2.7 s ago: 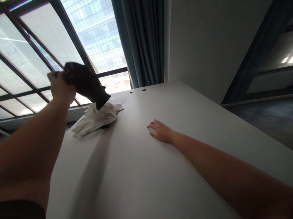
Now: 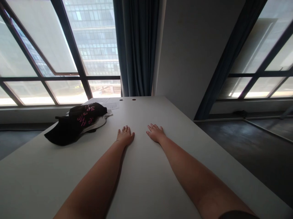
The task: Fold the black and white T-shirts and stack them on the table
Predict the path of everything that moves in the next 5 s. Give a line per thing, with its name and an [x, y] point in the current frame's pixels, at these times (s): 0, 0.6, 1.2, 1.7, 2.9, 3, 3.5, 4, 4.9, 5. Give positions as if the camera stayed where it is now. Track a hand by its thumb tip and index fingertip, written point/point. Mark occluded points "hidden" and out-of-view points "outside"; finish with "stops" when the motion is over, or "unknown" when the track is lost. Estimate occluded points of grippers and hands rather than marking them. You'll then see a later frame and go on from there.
left hand: [133, 133]/[130, 127] [132, 149]/[132, 140] [132, 143]/[129, 134] [133, 144]/[130, 136] [136, 143]/[136, 136] [136, 143]/[136, 136] [138, 148]/[141, 142] [137, 148]/[141, 141] [137, 147]/[140, 140] [136, 146]/[139, 139]
right hand: [147, 131]/[148, 126] [156, 151]/[152, 141] stops

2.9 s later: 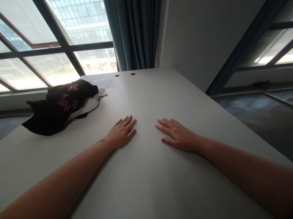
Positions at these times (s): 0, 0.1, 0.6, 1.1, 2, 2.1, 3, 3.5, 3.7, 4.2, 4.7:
black T-shirt with pink lettering: [60, 106] [60, 106] [60, 106] [60, 106] [60, 106] [60, 106] [60, 106] [59, 106] [59, 106] [60, 106] [71, 107]
left hand: [135, 130]/[136, 120] [135, 130]/[135, 120] [138, 137]/[142, 128] [137, 137]/[142, 127] [136, 135]/[141, 126] [135, 134]/[139, 125] [92, 110]/[85, 99] [85, 110]/[78, 104] [84, 109]/[74, 103] [86, 109]/[81, 98] [105, 116]/[106, 104]

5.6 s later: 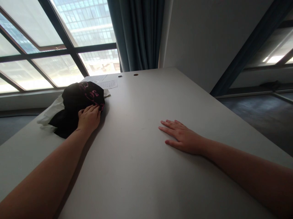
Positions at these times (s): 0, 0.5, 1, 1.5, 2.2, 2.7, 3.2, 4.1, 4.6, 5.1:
black T-shirt with pink lettering: [79, 105] [105, 110] [111, 111] [116, 111] [149, 144] [140, 137] [140, 123] [141, 133] [128, 199] [132, 129]
left hand: [100, 111]/[102, 106] [125, 125]/[130, 121] [114, 113]/[110, 100] [120, 117]/[116, 108] [150, 159]/[155, 144] [111, 129]/[109, 127] [92, 124]/[89, 120] [88, 141]/[89, 142] [68, 155]/[72, 156] [61, 125]/[78, 115]
right hand: [165, 141]/[158, 128] [165, 141]/[158, 128] [165, 141]/[158, 128] [164, 132]/[160, 125] [170, 119]/[165, 112] [183, 112]/[180, 112] unknown

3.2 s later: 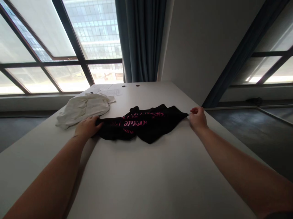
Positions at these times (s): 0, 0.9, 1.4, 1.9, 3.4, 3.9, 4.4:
black T-shirt with pink lettering: [142, 123] [145, 126] [144, 145] [140, 121] [147, 121] [143, 124] [143, 124]
left hand: [103, 123]/[99, 121] [102, 134]/[101, 136] [95, 139]/[94, 142] [88, 119]/[97, 114] [115, 131]/[118, 129] unknown

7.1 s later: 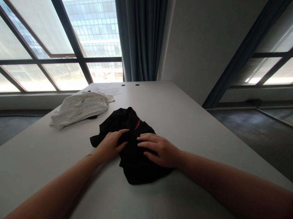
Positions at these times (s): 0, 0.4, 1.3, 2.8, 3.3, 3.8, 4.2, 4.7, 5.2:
black T-shirt with pink lettering: [133, 143] [135, 145] [126, 155] [133, 142] [135, 141] [136, 141] [134, 144] [135, 161] [135, 162]
left hand: [126, 143]/[129, 131] [123, 142]/[125, 139] [101, 132]/[103, 130] [100, 128]/[95, 129] [107, 130]/[110, 125] [112, 133]/[110, 121] [107, 128]/[109, 128] [110, 131]/[107, 131] [112, 131]/[112, 125]
right hand: [144, 153]/[135, 146] [143, 136]/[140, 133] [142, 203]/[144, 200] [176, 117]/[176, 118] [161, 122]/[158, 112] [164, 120]/[162, 119] [167, 145]/[168, 148] [148, 171]/[156, 168] [138, 151]/[136, 153]

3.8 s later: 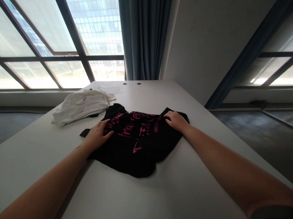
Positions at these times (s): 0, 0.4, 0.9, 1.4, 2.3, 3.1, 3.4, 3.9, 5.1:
black T-shirt with pink lettering: [136, 140] [135, 143] [136, 160] [135, 161] [140, 169] [142, 169] [143, 168] stops
left hand: [113, 131]/[111, 120] [108, 126]/[109, 127] [111, 130]/[108, 130] [113, 129]/[113, 123] [153, 131]/[153, 122] [140, 124]/[139, 121] [137, 120]/[136, 114] [133, 121]/[134, 117] [128, 122]/[129, 119]
right hand: [166, 120]/[164, 118] [168, 145]/[169, 148] [148, 171]/[157, 168] [139, 151]/[136, 152] [166, 119]/[158, 112] [158, 125]/[160, 127] [156, 127]/[157, 121] [160, 121]/[161, 119] [152, 131]/[153, 131]

